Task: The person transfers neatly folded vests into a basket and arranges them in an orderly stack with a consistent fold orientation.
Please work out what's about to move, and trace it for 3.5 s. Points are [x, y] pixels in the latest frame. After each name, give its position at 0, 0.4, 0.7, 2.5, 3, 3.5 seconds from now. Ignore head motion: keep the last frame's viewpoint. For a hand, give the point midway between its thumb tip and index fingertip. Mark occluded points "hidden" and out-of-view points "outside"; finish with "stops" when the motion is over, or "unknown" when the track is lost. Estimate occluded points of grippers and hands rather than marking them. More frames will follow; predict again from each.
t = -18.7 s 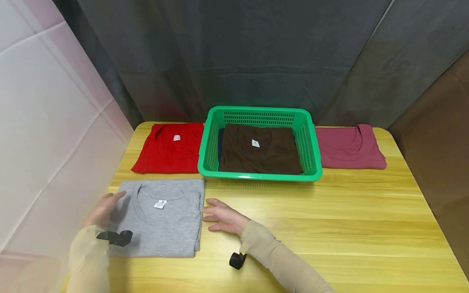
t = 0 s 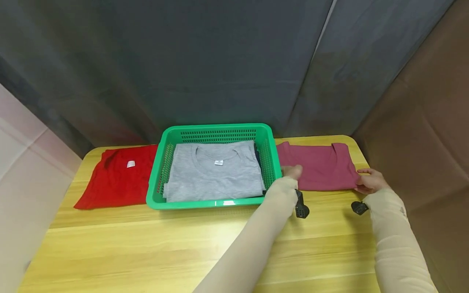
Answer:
folded mauve-pink vest: [318, 167] [319, 168] [319, 169] hidden [336, 171] [325, 157]

